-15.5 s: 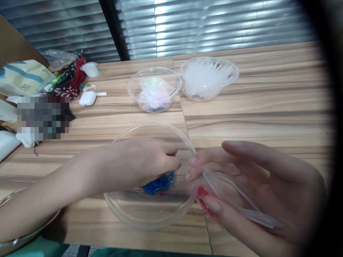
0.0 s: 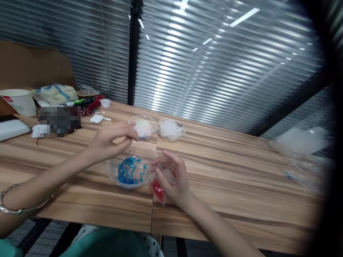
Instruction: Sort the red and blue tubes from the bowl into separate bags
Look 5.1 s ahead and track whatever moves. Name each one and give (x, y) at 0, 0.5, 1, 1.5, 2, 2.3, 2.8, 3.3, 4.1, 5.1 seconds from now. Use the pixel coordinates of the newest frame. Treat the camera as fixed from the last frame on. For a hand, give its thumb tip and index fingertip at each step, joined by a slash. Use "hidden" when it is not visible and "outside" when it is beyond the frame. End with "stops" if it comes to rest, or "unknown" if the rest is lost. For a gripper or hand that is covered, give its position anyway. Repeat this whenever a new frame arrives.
small clear zip bag of red tubes: (160, 188) (163, 188) (173, 176) (162, 177) (158, 167) (146, 163) (151, 164) (151, 168) (145, 175) (146, 179)
clear plastic bowl of blue tubes: (132, 168) (132, 168) (136, 171) (140, 182) (141, 188) stops
left hand: (133, 139)/(140, 141) (130, 149)/(134, 155) (136, 149)/(140, 151) (146, 173)/(153, 168) (145, 165)/(146, 168) (139, 152)/(133, 160) (144, 156)/(143, 159) (144, 163)/(147, 162) (144, 173)/(147, 171) (146, 178)/(143, 181)
right hand: (156, 173)/(163, 152) (170, 163)/(173, 150) (183, 152)/(188, 144) (169, 163)/(179, 150) (176, 161)/(175, 149) (166, 166)/(169, 161) (167, 162)/(156, 159) (157, 168)/(151, 160) (153, 176)/(145, 171) (153, 178)/(144, 173)

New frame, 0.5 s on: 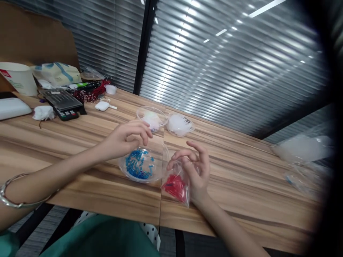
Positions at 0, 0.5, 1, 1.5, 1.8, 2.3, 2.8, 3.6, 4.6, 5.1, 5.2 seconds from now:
small clear zip bag of red tubes: (176, 185) (185, 173) (176, 174) (170, 162) (158, 157) (163, 159) (162, 163) (156, 169) (157, 174) stops
clear plastic bowl of blue tubes: (143, 160) (147, 164) (152, 177) (153, 183) stops
left hand: (140, 141)/(145, 147) (147, 141)/(150, 144) (158, 168)/(164, 163) (157, 159)/(157, 162) (151, 146)/(144, 153) (156, 150)/(154, 152) (156, 157)/(157, 156) (155, 168)/(156, 165) (157, 173)/(153, 175) (156, 168)/(154, 171) (155, 168)/(154, 170)
right hand: (184, 160)/(188, 146) (198, 149)/(204, 141) (184, 160)/(195, 147) (191, 159)/(189, 145) (179, 162)/(184, 158) (180, 158)/(170, 154) (168, 163)/(163, 154) (163, 171)/(156, 165) stops

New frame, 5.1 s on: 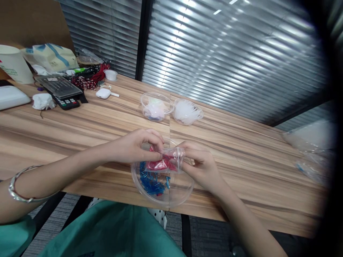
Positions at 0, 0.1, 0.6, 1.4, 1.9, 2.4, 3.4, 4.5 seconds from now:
small clear zip bag of red tubes: (165, 161) (165, 161) (165, 160) (165, 164) (165, 164) (164, 164) (165, 159) (158, 153)
small red tube: hidden hidden hidden hidden hidden hidden (181, 150) (185, 143)
left hand: (165, 157)/(162, 159) (163, 156)/(163, 158) (163, 156)/(162, 159) (166, 162)/(159, 164) (164, 161)/(169, 157) (165, 162)/(167, 160) (166, 157)/(163, 156) (163, 148)/(156, 147)
right hand: (173, 161)/(164, 155) (173, 160)/(165, 155) (174, 160)/(164, 154) (172, 165)/(164, 157) (173, 161)/(164, 157) (173, 163)/(169, 161) (180, 151)/(176, 150) (185, 145)/(179, 141)

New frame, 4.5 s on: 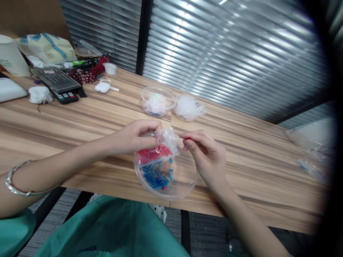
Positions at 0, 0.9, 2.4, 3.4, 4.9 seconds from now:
small clear zip bag of red tubes: (158, 148) (163, 153) (161, 151) (160, 150) (155, 141)
left hand: (163, 143)/(156, 143) (166, 149)/(162, 150) (168, 150)/(179, 147) (170, 142)/(182, 146) (155, 122)/(164, 120)
right hand: (186, 141)/(180, 137) (182, 144)/(179, 137) (176, 154)/(171, 148) (178, 153)/(173, 150) (169, 175)/(157, 180)

